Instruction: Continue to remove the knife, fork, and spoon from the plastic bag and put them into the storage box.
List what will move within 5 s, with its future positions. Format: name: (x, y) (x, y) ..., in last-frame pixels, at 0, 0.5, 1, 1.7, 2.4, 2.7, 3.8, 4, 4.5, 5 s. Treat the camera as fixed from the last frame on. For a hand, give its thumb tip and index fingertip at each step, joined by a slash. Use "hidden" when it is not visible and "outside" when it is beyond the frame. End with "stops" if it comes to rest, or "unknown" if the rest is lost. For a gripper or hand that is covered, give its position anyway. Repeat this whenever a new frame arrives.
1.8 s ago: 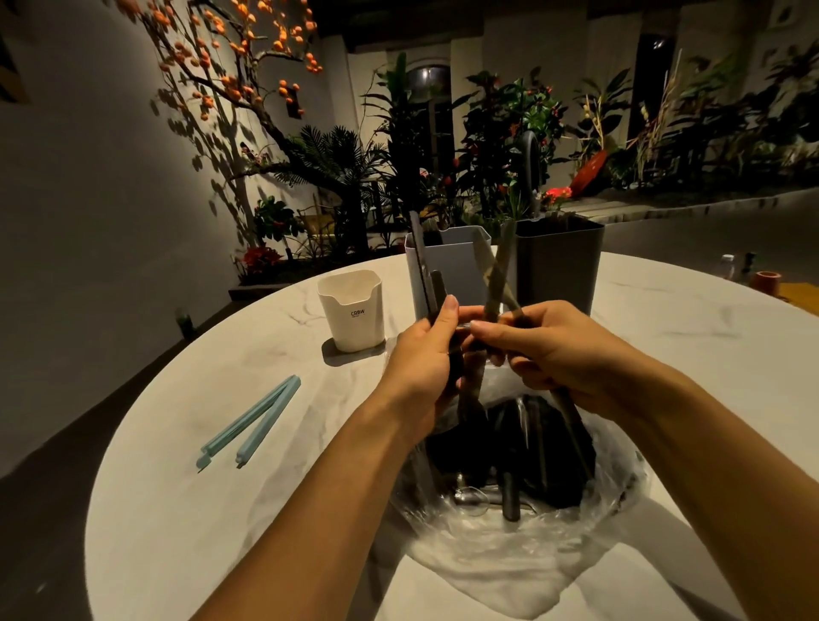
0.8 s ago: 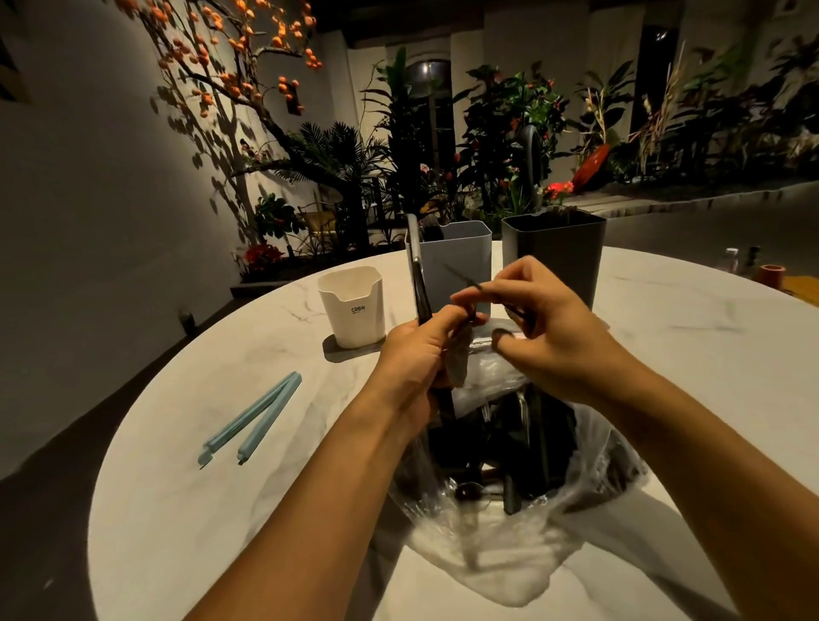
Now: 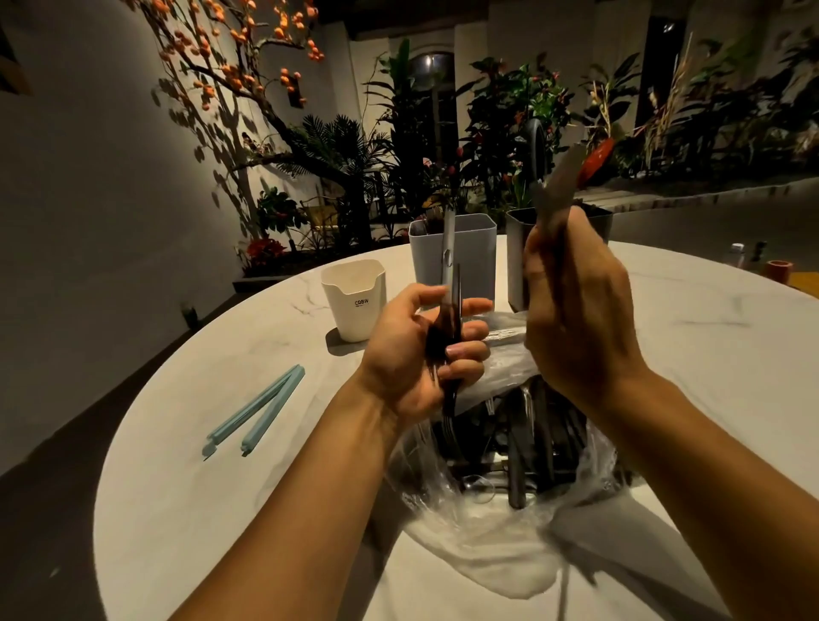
bunch of black plastic forks: (449, 314) (462, 362) (510, 291) (503, 285) (456, 297) (436, 317) (484, 311) (489, 256) (471, 130) (458, 226)
small bunch of black plastic knives: (553, 243) (527, 273) (600, 261) (567, 272) (599, 268) (496, 311) (545, 192) (544, 124) (521, 21) (495, 137)
left hand: (458, 292)/(491, 309) (485, 320)/(509, 338) (449, 285)/(477, 312) (439, 264)/(461, 282) (388, 312)/(396, 298) (385, 313)/(401, 306) (499, 289)/(506, 284) (489, 210)/(486, 203) (470, 112)/(465, 104) (445, 194)/(446, 180)
right hand: (530, 239)/(522, 248) (470, 283)/(474, 288) (541, 231)/(543, 247) (505, 256)/(505, 268) (530, 242)/(536, 262) (450, 335)/(454, 300) (485, 226)/(475, 223) (481, 167)/(479, 154) (474, 76)/(473, 63) (464, 147)/(471, 163)

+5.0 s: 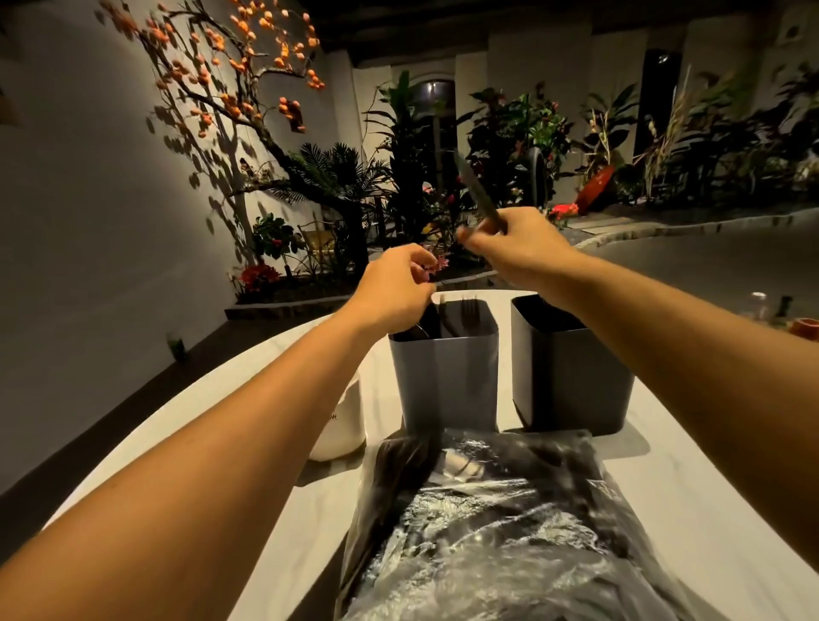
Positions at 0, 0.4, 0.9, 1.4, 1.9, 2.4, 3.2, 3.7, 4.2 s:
clear plastic bag of cutlery: (499, 544) (499, 544) (499, 544) (499, 544) (499, 544) (499, 544) (494, 512) (502, 527) (512, 550)
small bunch of black plastic knives: (496, 224) (540, 255) (632, 247) (618, 233) (591, 299) hidden hidden hidden hidden
left hand: (434, 283)/(435, 263) (530, 265)/(548, 277) (616, 278)/(624, 286) (573, 248)/(612, 234) (517, 283)/(555, 270) (541, 326)/(557, 348) outside outside/(487, 539) outside/(511, 566)
right hand: (457, 233)/(466, 250) (523, 199)/(498, 254) (644, 205)/(627, 184) (595, 220)/(599, 210) (617, 236)/(602, 233) (588, 307)/(582, 335) outside outside outside

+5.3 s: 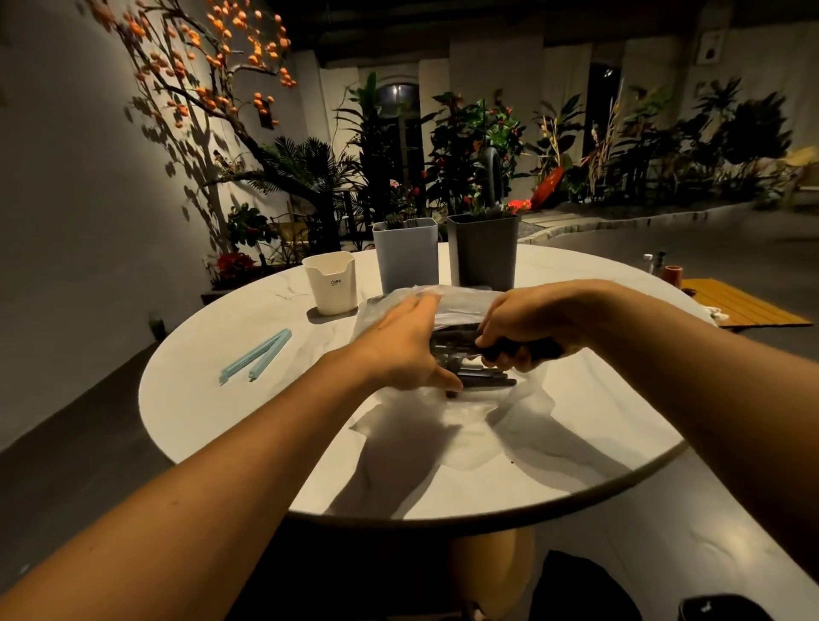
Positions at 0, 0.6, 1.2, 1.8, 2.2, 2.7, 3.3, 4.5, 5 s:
bunch of black plastic knives: (493, 343) (506, 318) (464, 284) (431, 251) (422, 279) (422, 289) (418, 294) (390, 287) (388, 292)
small clear plastic spoon: hidden hidden hidden (382, 236) (386, 256) (378, 278) (381, 282) (369, 269) (367, 274)
left hand: (464, 384)/(445, 295) (427, 308)/(431, 298) (361, 229)/(383, 234) (343, 192)/(370, 203) (408, 254)/(429, 261) (406, 272)/(427, 278) (411, 281)/(427, 289) (388, 268)/(406, 283) (390, 278)/(397, 281)
right hand: (480, 344)/(474, 355) (495, 318)/(484, 341) (458, 285)/(448, 296) (418, 244)/(406, 263) (412, 266)/(397, 272) (418, 289)/(400, 299) (418, 288)/(399, 291) (449, 269)/(428, 273) (452, 252)/(419, 254)

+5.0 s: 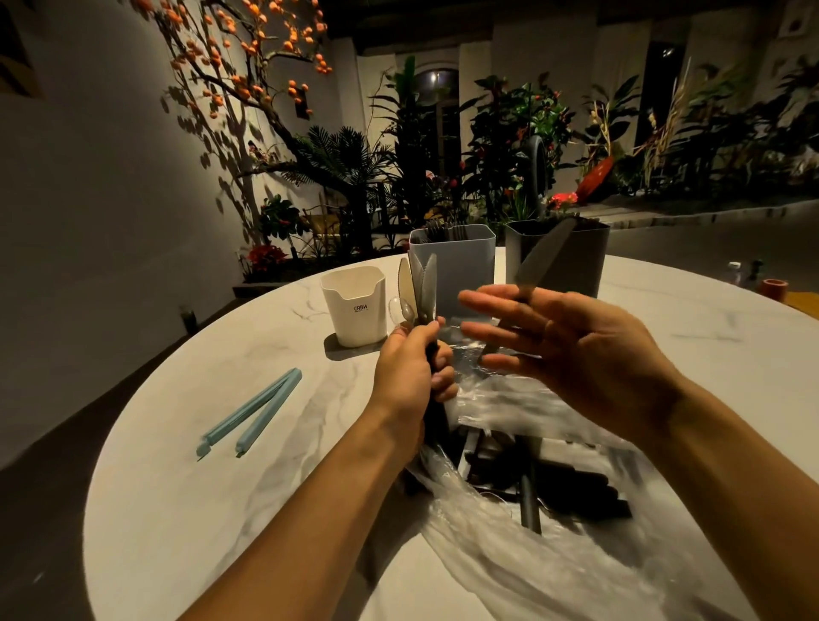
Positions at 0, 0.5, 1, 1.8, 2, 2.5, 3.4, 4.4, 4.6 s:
bunch of black plastic knives: (430, 346) (465, 336) (490, 340) (493, 347) (495, 347) (504, 340) (556, 243) (589, 112) (570, 142)
small clear plastic spoon: (401, 315) (429, 314) (434, 320) (461, 318) (467, 317) (470, 321) (517, 248) (551, 108) (538, 138)
left hand: (433, 322)/(443, 325) (463, 320)/(493, 333) (483, 328)/(504, 341) (467, 308)/(528, 371) (474, 315)/(518, 360) (491, 323)/(529, 332) (532, 247)/(557, 277) (559, 109)/(576, 136) (545, 143)/(560, 165)
right hand: (533, 296)/(481, 296) (521, 293)/(490, 325) (506, 324)/(503, 291) (503, 328)/(479, 320) (507, 325)/(480, 313) (502, 301)/(483, 304) (559, 233)/(538, 230) (575, 117)/(569, 107) (558, 144)/(554, 138)

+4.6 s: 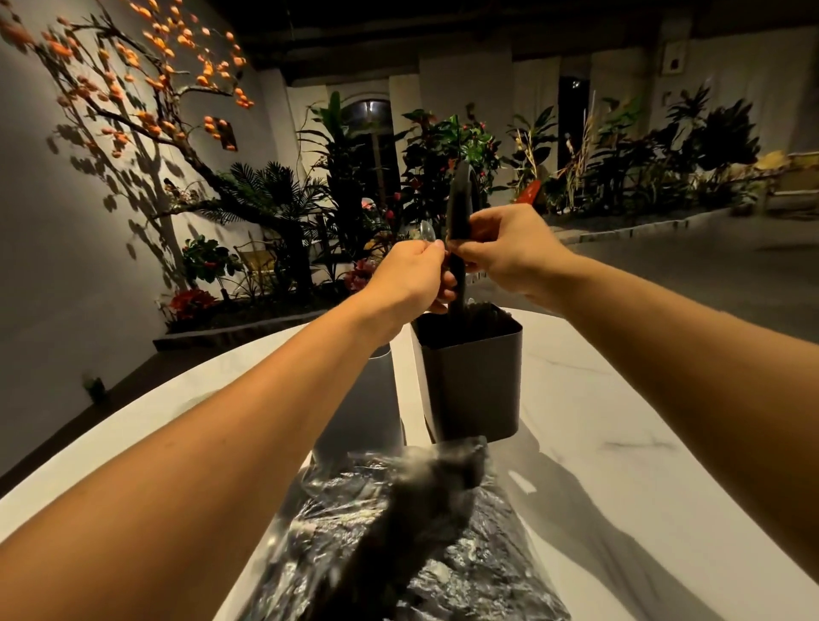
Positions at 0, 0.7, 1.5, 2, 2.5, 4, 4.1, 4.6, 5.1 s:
clear plastic bag of cutlery: (409, 551) (409, 551) (409, 551) (409, 551) (409, 551) (415, 604) (405, 589) outside (409, 613)
bunch of black plastic knives: (458, 250) (466, 317) hidden hidden hidden hidden hidden hidden hidden
small clear plastic spoon: (426, 234) (408, 263) (232, 349) (172, 379) hidden hidden hidden hidden hidden
left hand: (435, 240)/(456, 265) (414, 267)/(436, 295) (225, 322)/(236, 320) (170, 372)/(174, 362) (196, 396)/(197, 390) outside (235, 612)/outside outside outside
right hand: (450, 242)/(444, 236) (459, 267)/(446, 270) (234, 317)/(240, 304) (170, 367)/(168, 360) (212, 406)/(205, 404) outside outside outside outside

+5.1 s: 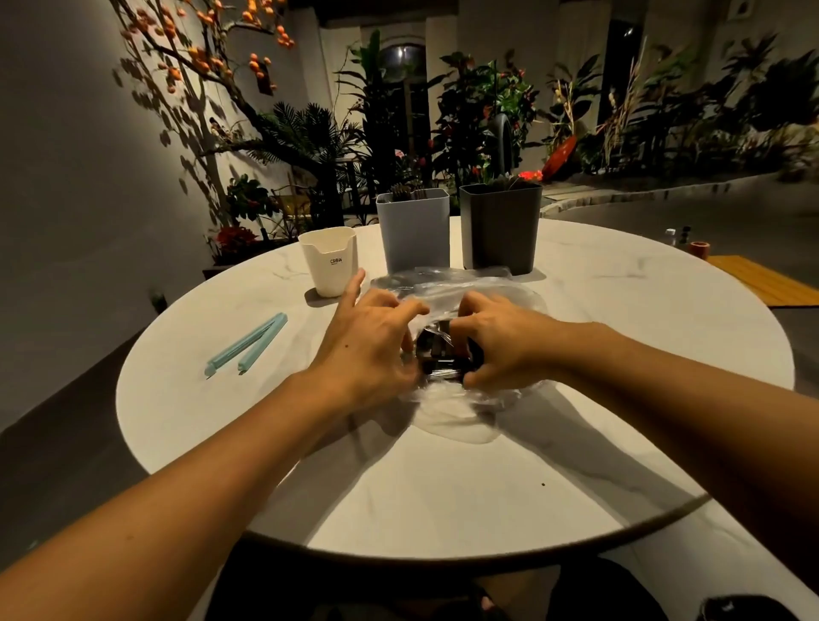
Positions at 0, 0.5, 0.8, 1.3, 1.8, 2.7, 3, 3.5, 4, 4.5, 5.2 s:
clear plastic bag of cutlery: (454, 352) (458, 358) (451, 360) (449, 363) (450, 362) (460, 364) (472, 383) stops
large bunch of dark plastic cutlery: hidden hidden hidden (459, 371) (473, 368) (473, 259) (474, 257) (455, 287) (447, 289) (451, 283) (422, 274)
left hand: (426, 364)/(431, 311) (417, 400)/(434, 300) (410, 396)/(427, 301) (405, 407)/(418, 300) (410, 408)/(427, 318) (388, 217)/(399, 215) (426, 243)/(457, 292) (413, 245)/(449, 283) (426, 267)/(459, 278) (458, 298)/(454, 274) (428, 274)/(452, 288)
right hand: (455, 388)/(445, 352) (474, 385)/(460, 364) (465, 388)/(462, 356) (464, 395)/(454, 363) (481, 370)/(470, 354) (446, 225)/(446, 260) (451, 221)/(447, 252) (434, 261)/(429, 285) (429, 272)/(423, 284) (436, 267)/(426, 279) (452, 260)/(430, 275)

